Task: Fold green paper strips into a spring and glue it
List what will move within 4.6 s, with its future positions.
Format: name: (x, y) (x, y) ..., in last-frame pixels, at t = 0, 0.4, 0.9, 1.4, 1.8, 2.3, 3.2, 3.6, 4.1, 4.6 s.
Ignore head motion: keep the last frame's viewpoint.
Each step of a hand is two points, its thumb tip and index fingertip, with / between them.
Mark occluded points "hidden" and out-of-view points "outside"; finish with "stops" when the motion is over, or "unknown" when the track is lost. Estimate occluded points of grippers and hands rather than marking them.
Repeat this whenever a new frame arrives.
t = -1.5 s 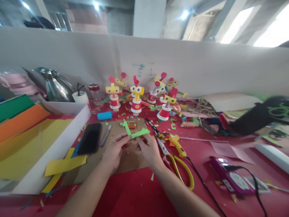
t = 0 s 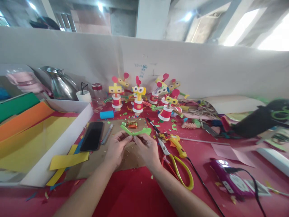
right hand: (135, 137)/(133, 138) (133, 138)/(134, 133) (134, 138)/(132, 137) (134, 137)/(133, 136) (134, 137)/(133, 136) (135, 136)/(136, 134) (135, 135)/(134, 135) (135, 135)/(134, 135) (135, 136)/(133, 135) (138, 135)/(138, 134)

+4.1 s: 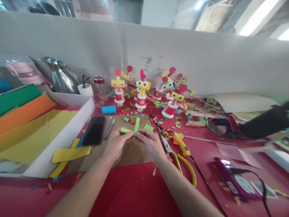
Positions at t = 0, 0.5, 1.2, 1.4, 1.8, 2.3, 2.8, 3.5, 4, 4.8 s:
left hand: (136, 132)/(132, 134) (138, 134)/(136, 130) (134, 130)/(134, 128) (131, 129)/(132, 126) (136, 133)/(140, 130) (137, 134)/(137, 128) (136, 132)/(136, 129) (134, 133)/(133, 130) (136, 134)/(135, 129) (136, 135)/(137, 129)

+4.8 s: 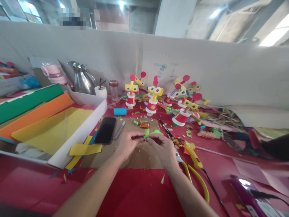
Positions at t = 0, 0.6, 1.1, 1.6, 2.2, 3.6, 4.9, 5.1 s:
left hand: (147, 140)/(148, 134) (147, 141)/(149, 136) (148, 139)/(148, 136) (146, 135)/(144, 135) (146, 137)/(144, 137) (140, 130)/(141, 128) (148, 138)/(145, 136) (147, 137)/(145, 137)
right hand: (147, 139)/(147, 138) (148, 139)/(148, 138) (148, 139)/(155, 134) (146, 140)/(147, 136) (146, 140)/(148, 141) (148, 143)/(151, 130) (147, 142)/(144, 141) (147, 140)/(144, 142)

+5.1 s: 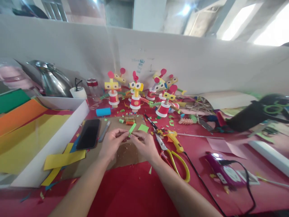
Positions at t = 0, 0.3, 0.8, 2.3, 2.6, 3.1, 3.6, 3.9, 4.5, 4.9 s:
right hand: (131, 136)/(128, 138) (132, 135)/(130, 135) (133, 134)/(132, 136) (130, 136)/(128, 135) (134, 133)/(132, 134) (132, 135)/(135, 131) (131, 136)/(134, 137) stops

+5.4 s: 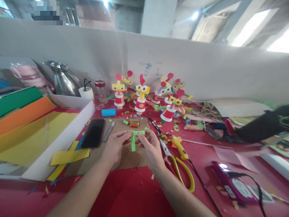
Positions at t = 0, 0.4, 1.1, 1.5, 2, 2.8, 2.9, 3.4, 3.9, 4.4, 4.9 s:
folded green paper strips: (134, 136) (134, 137) (134, 140) (134, 145) (134, 142) (134, 146) (133, 146) (135, 142) (139, 136) (137, 134) (138, 132)
left hand: (133, 133)/(134, 132) (134, 134)/(133, 134) (135, 134)/(135, 135) (135, 137)/(136, 137) (136, 137)/(137, 137) (136, 138)/(137, 138) (136, 139)/(137, 138) (137, 140)/(139, 135) (137, 137)/(138, 137) (137, 136)/(138, 134) (134, 135)/(137, 132)
right hand: (140, 133)/(142, 132) (144, 134)/(143, 130) (139, 136)/(138, 130) (135, 137)/(133, 134) (136, 137)/(135, 135) (135, 141)/(137, 138) (135, 141)/(137, 139) (138, 137)/(140, 136) stops

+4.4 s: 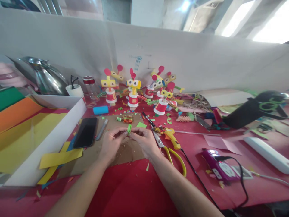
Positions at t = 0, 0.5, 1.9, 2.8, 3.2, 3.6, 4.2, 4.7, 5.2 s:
folded green paper strips: (129, 130) (130, 128) (124, 133) (124, 130) (126, 129) (126, 129) (128, 128) (126, 128) (127, 132)
left hand: (129, 132)/(130, 129) (126, 131)/(129, 127) (124, 134)/(123, 126) (126, 132)/(123, 128) (126, 131)/(123, 130) (125, 129)/(124, 131) (127, 130)/(125, 131) (126, 130)/(123, 130) (126, 134)/(125, 135)
right hand: (130, 133)/(129, 132) (130, 132)/(131, 132) (125, 138)/(123, 131) (128, 134)/(125, 130) (127, 133)/(126, 133) (128, 133)/(126, 136) (130, 131)/(129, 136) (127, 134)/(128, 131) (126, 136)/(127, 133)

